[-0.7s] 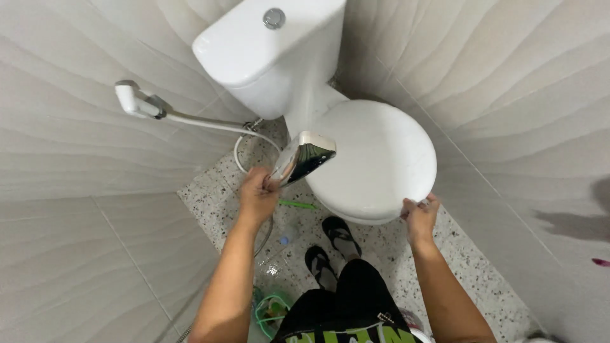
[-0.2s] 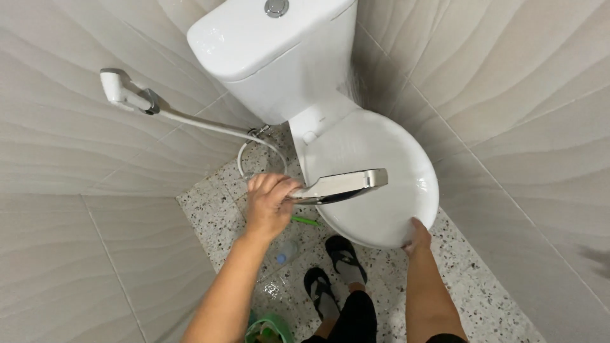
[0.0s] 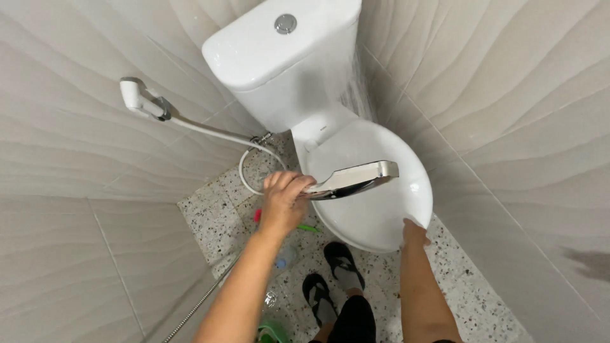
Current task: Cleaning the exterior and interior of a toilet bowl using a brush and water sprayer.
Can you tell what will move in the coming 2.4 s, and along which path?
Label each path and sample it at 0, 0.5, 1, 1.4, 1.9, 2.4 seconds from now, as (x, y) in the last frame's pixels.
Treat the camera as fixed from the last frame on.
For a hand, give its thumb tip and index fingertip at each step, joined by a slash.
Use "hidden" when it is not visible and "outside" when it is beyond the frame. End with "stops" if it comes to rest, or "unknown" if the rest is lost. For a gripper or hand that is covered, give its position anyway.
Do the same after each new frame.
chrome handheld shower head with hose: (351, 181) (382, 156) (506, 48) (402, 56) (339, 80) (329, 134)
white toilet lid: (370, 195) (354, 208) stops
left hand: (304, 193)/(311, 182) (308, 190)/(313, 174) (184, 262)/(180, 253) (140, 311)/(137, 311) (113, 337)/(120, 329) (121, 329)/(126, 321)
right hand: (402, 215)/(411, 217) (366, 161)/(384, 157) (506, 32)/(516, 29) (396, 45)/(412, 37) (337, 80)/(359, 68) (328, 134)/(346, 119)

